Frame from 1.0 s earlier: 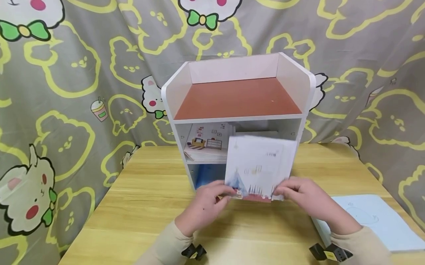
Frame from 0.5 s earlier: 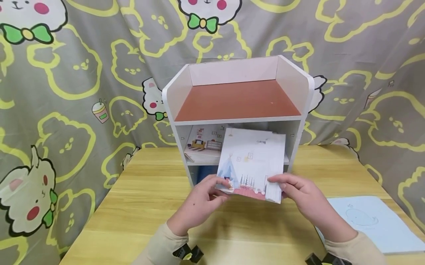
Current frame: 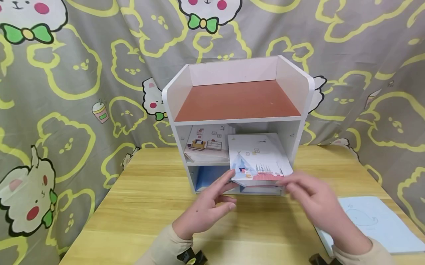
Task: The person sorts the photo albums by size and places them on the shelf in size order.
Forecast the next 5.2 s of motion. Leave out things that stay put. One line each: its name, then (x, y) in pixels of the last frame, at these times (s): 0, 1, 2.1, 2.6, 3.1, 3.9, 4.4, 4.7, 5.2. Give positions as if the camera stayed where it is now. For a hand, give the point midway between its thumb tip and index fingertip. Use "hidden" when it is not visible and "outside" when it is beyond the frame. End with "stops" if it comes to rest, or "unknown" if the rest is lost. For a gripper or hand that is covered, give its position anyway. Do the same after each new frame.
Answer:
white albums with tent illustration: (258, 159) (265, 153) (248, 145) (237, 148) stops
light blue albums with whale drawing: (369, 223) (369, 223) (369, 223) (369, 223) (346, 223) (316, 223) (254, 226) (243, 224) (245, 225)
left hand: (236, 188) (240, 185) (243, 189) (241, 190) (222, 197) (220, 217) (217, 216) (213, 213) (213, 214)

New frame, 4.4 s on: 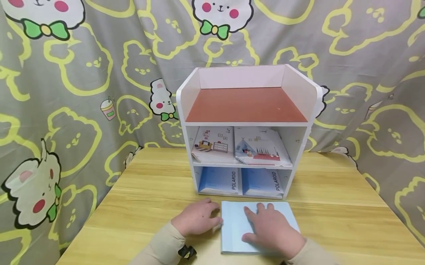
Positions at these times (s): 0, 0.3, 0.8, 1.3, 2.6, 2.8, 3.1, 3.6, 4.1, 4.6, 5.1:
light blue albums with whale drawing: (260, 227) (250, 224) (252, 225) (251, 220) (256, 211) (258, 205) (264, 171) (261, 125) (260, 116) (255, 111) (251, 107)
left hand: (222, 217) (217, 214) (218, 214) (225, 209) (222, 199) (221, 195) (214, 170) (205, 139) (213, 149) (226, 154) (227, 148)
right hand: (244, 225) (236, 223) (281, 205) (288, 205) (285, 230) (289, 220) (300, 188) (300, 139) (308, 140) (292, 145) (278, 145)

